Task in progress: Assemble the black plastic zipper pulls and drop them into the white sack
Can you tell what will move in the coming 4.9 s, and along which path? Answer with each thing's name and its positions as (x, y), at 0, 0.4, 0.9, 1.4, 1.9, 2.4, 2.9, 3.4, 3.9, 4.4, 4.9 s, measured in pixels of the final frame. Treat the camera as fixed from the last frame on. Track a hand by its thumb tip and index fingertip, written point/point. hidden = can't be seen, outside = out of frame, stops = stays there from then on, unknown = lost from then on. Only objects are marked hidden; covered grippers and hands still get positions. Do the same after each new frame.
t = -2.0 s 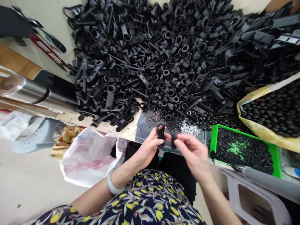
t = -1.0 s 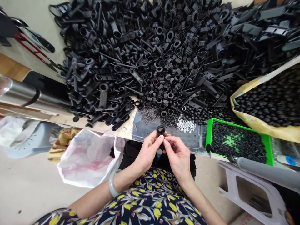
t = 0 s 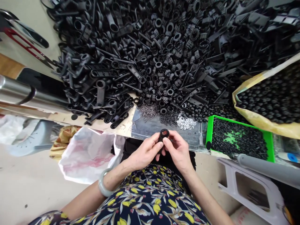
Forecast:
black ring-ended zipper pull: (164, 136) (164, 144) (160, 137) (163, 134) (166, 134) (166, 134) (154, 133) (165, 132) (166, 133) (167, 134) (165, 132)
left hand: (166, 143)/(171, 135) (164, 153)/(168, 152) (162, 144)/(163, 135) (159, 142)/(158, 133) (163, 142)/(166, 143) (163, 143)/(166, 144) (153, 137)/(157, 132) (158, 135)/(164, 130) (165, 134)/(168, 132) (165, 133)/(167, 132) (165, 134)/(167, 127)
right hand: (164, 139)/(163, 134) (160, 149)/(156, 138) (158, 143)/(156, 129) (162, 138)/(162, 130) (164, 138)/(165, 128) (164, 139)/(164, 130) (162, 138)/(155, 139) (169, 134)/(170, 129) (198, 118)/(200, 120) (170, 136)/(168, 134) (167, 133)/(168, 135)

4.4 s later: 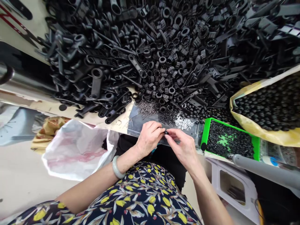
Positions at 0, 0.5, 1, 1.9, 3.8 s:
black ring-ended zipper pull: (164, 133) (162, 131) (150, 126) hidden hidden
grey electric screwdriver: (266, 172) (266, 172) (266, 172) (266, 172) (245, 155)
right hand: (167, 135)/(165, 133) (165, 132)/(166, 134) (166, 131)/(166, 135) (190, 130)/(190, 133) (193, 137)/(204, 123)

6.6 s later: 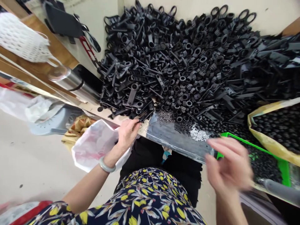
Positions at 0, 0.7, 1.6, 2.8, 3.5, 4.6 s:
left hand: (140, 125)/(140, 123) (147, 122)/(146, 122) (164, 127)/(165, 127) (170, 132)/(169, 134) (168, 128)/(166, 132) (178, 132)/(174, 133)
right hand: (196, 145)/(196, 138) (164, 125)/(165, 128) (177, 130)/(177, 130) (172, 132)/(171, 135) (178, 133)/(175, 132) (178, 134)/(174, 133)

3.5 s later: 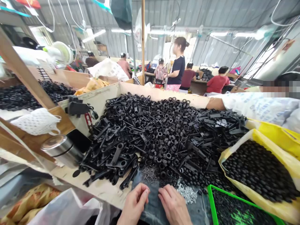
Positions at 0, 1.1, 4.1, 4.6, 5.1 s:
left hand: (150, 188)/(149, 195) (158, 192)/(157, 194) outside/(142, 221) (157, 218)/outside (129, 184)/(129, 184)
right hand: (161, 193)/(159, 194) (160, 196)/(156, 195) outside/(144, 221) (159, 221)/(157, 217) (158, 213)/(155, 210)

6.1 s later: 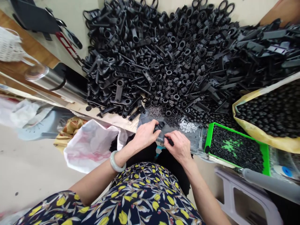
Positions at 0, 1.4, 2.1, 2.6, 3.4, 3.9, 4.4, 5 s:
black ring-ended zipper pull: (159, 126) (158, 135) (158, 135) (158, 135) (158, 135) (162, 128) stops
left hand: (159, 130)/(159, 125) (162, 140)/(161, 134) (160, 141)/(161, 135) (159, 143)/(160, 135) (160, 142)/(159, 134) (167, 131)/(164, 129) (159, 129)/(161, 124) (164, 131)/(163, 128)
right hand: (167, 138)/(165, 137) (163, 139)/(160, 137) (162, 138)/(160, 137) (162, 135)/(162, 137) (170, 136)/(163, 133) (201, 110)/(201, 109) (165, 142)/(165, 134) (163, 138)/(165, 132)

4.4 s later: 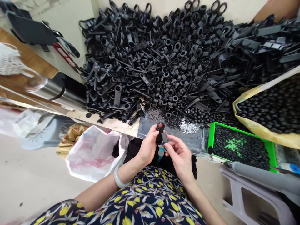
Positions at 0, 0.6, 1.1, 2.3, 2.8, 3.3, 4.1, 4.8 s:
black ring-ended zipper pull: (160, 131) (162, 132) (159, 129) (168, 135) (168, 138) (163, 134) (172, 135) (176, 133)
left hand: (159, 132)/(161, 127) (165, 135)/(163, 131) (163, 130)/(163, 131) (168, 140)/(172, 134) (170, 142)/(173, 136) (165, 137)/(166, 131) (164, 144)/(162, 135) (168, 139)/(173, 137)
right hand: (166, 145)/(166, 136) (164, 141)/(166, 135) (165, 142)/(168, 136) (169, 140)/(168, 132) (169, 141)/(167, 133) (160, 145)/(161, 140) (166, 139)/(162, 134) (170, 136)/(168, 131)

